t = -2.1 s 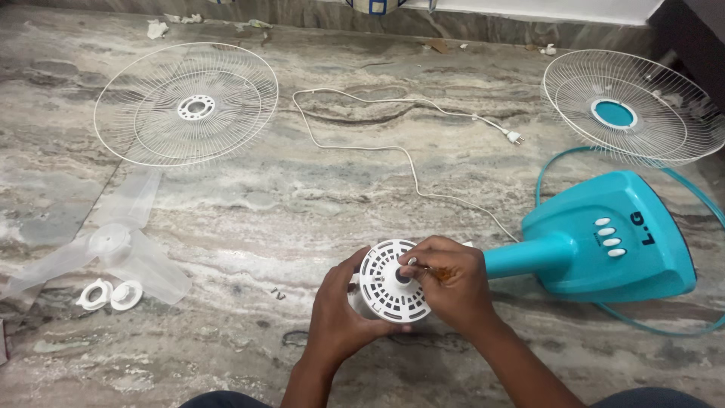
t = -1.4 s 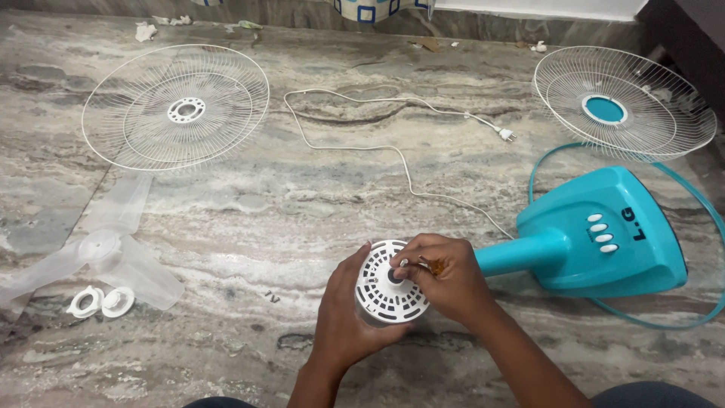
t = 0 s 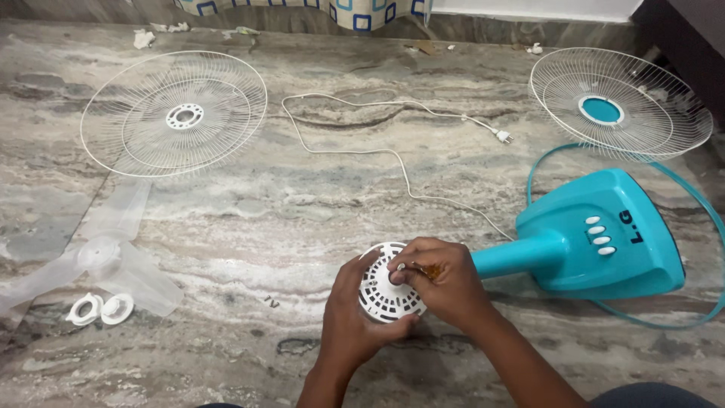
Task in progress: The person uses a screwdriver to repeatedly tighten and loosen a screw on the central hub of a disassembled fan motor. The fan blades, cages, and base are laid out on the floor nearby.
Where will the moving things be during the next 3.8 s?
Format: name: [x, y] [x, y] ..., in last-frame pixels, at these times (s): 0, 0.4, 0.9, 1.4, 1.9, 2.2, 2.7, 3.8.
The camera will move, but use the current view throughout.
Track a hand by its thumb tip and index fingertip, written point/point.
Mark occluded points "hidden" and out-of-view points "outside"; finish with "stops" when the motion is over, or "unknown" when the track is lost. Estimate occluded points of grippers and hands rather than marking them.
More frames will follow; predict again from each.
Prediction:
amber-handled screwdriver: [431, 271] [431, 272] [439, 279] [449, 281] [445, 285] [440, 284] [442, 281] [450, 279]
round white slotted motor cover: [393, 282] [392, 283] [395, 286] [403, 289] [400, 298] [393, 289] stops
teal table fan body: [551, 249] [550, 251] [548, 251] [554, 257] [541, 252] [533, 244] [536, 248] [538, 252]
left hand: [414, 320]/[377, 255] [414, 323]/[378, 262] [417, 328]/[381, 266] [418, 297]/[394, 241] [412, 294]/[410, 259] [392, 314]/[397, 244] [389, 346]/[381, 246] [401, 350]/[376, 238]

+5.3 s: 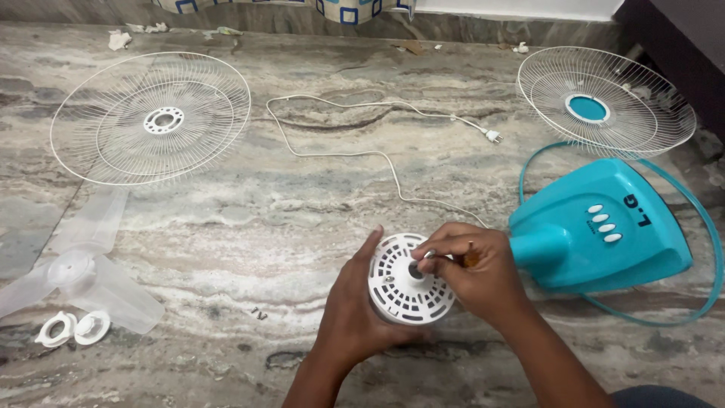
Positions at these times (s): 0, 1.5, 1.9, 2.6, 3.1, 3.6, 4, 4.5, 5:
amber-handled screwdriver: [467, 258] [503, 284] [451, 318] [455, 311] [460, 310] [465, 275] [449, 271] [447, 271] [454, 263]
round white slotted motor cover: [411, 278] [409, 288] [403, 278] [399, 279] [399, 281] [397, 283] [397, 282] [389, 286] [383, 286]
teal table fan body: [553, 243] [571, 244] [558, 245] [555, 243] [555, 243] [560, 245] [562, 246] [559, 246] [554, 243]
left hand: [425, 335]/[375, 229] [403, 280]/[406, 247] [422, 325]/[388, 233] [413, 323]/[396, 239] [416, 325]/[400, 250] [414, 327]/[391, 242] [416, 323]/[391, 239] [418, 323]/[382, 241] [394, 305]/[363, 258]
right hand: [424, 263]/[416, 253] [484, 274]/[469, 281] [425, 313]/[425, 292] [420, 302]/[421, 301] [429, 299]/[422, 300] [442, 268]/[434, 256] [430, 266]/[423, 253] [414, 282]/[418, 257] [418, 277]/[422, 256]

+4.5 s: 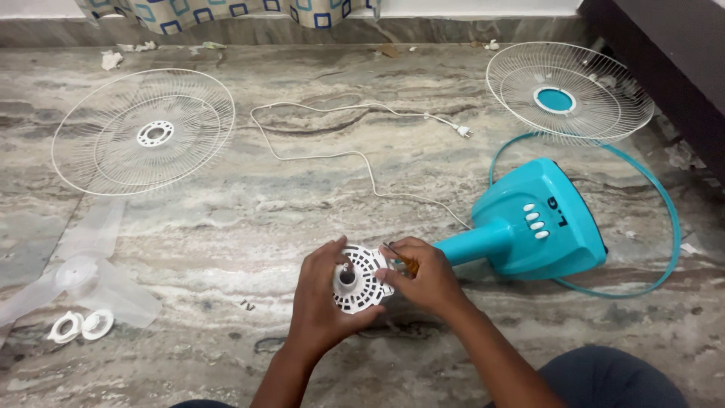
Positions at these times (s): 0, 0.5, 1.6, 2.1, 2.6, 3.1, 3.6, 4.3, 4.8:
amber-handled screwdriver: [408, 263] [415, 255] [384, 237] [382, 241] [380, 237] [392, 232] [397, 230] [363, 256] [395, 245]
teal table fan body: [501, 236] [498, 233] [497, 228] [497, 228] [494, 228] [491, 226] [489, 233] stops
left hand: [379, 310]/[343, 239] [356, 295]/[332, 255] [320, 273]/[340, 259] [320, 274]/[340, 261] [314, 270]/[332, 253] [368, 311]/[325, 253] [374, 319]/[327, 258] stops
right hand: [378, 274]/[382, 251] [382, 270]/[387, 251] [357, 246]/[363, 248] [356, 244]/[361, 251] [355, 241]/[366, 250] [370, 232]/[365, 235] [382, 233]/[382, 201] [356, 267]/[357, 241] [363, 250]/[385, 240]

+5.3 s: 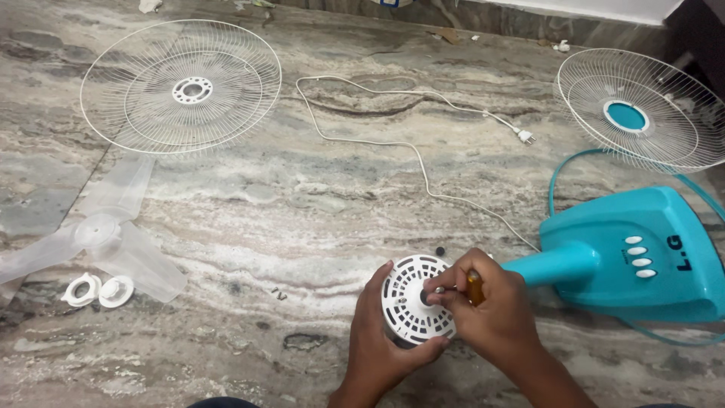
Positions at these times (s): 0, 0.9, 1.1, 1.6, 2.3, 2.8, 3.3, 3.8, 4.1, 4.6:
amber-handled screwdriver: [475, 288] [488, 293] [488, 293] [484, 293] [481, 298] [479, 295] [481, 293] [485, 295] [492, 296] [500, 289]
left hand: [441, 343]/[385, 266] [403, 308]/[403, 280] [403, 307]/[406, 282] [415, 313]/[401, 271] [426, 317]/[395, 288] [444, 340]/[405, 268] [433, 306]/[419, 291] [449, 368]/[390, 262] [438, 358]/[390, 265] [390, 297]/[346, 280]
right hand: [441, 292]/[460, 288] [449, 290]/[476, 295] [448, 288]/[476, 296] [445, 288]/[471, 295] [442, 294]/[468, 300] [439, 294]/[468, 297] [440, 292]/[470, 295] [443, 296]/[470, 296] [444, 292]/[478, 299] [453, 283]/[486, 290]

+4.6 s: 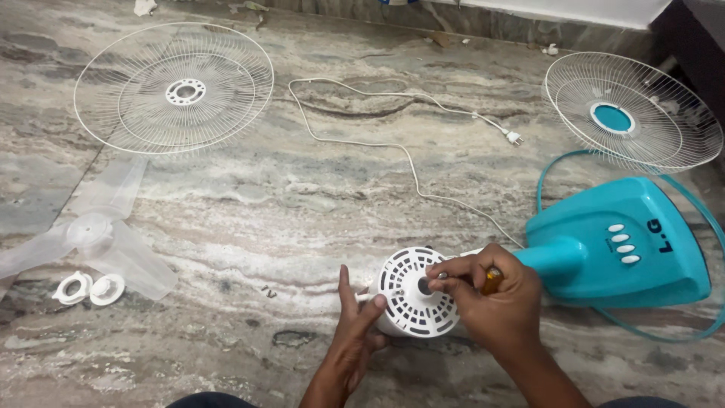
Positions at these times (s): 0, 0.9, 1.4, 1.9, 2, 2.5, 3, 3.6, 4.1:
amber-handled screwdriver: [491, 281] [485, 281] [484, 280] [481, 282] [481, 283] [480, 282] [477, 283] stops
left hand: [383, 290]/[341, 276] [389, 302]/[375, 281] [405, 306]/[385, 283] [431, 309]/[416, 275] [430, 311]/[419, 277] [434, 318]/[412, 267] [429, 297]/[424, 286] [435, 308]/[426, 291] [436, 310]/[424, 290]
right hand: [445, 275]/[477, 282] [439, 280]/[473, 285] [439, 279]/[470, 285] [438, 281]/[469, 285] [438, 284]/[469, 286] [439, 282]/[468, 285] [437, 284]/[465, 285] [434, 291]/[462, 280] [431, 294]/[452, 283]

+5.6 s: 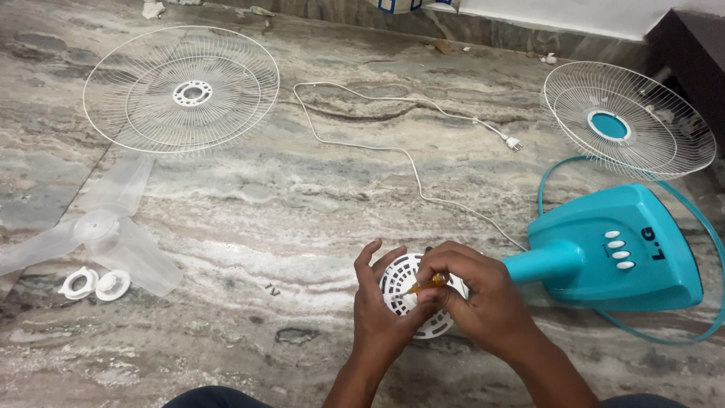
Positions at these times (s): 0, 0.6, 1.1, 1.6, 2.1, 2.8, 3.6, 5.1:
right hand: [423, 299]/[427, 280] [410, 289]/[410, 264] [411, 298]/[407, 264] [413, 297]/[398, 269] [434, 277]/[405, 251] [434, 284]/[404, 255] [412, 283]/[412, 253] [431, 283]/[414, 273]

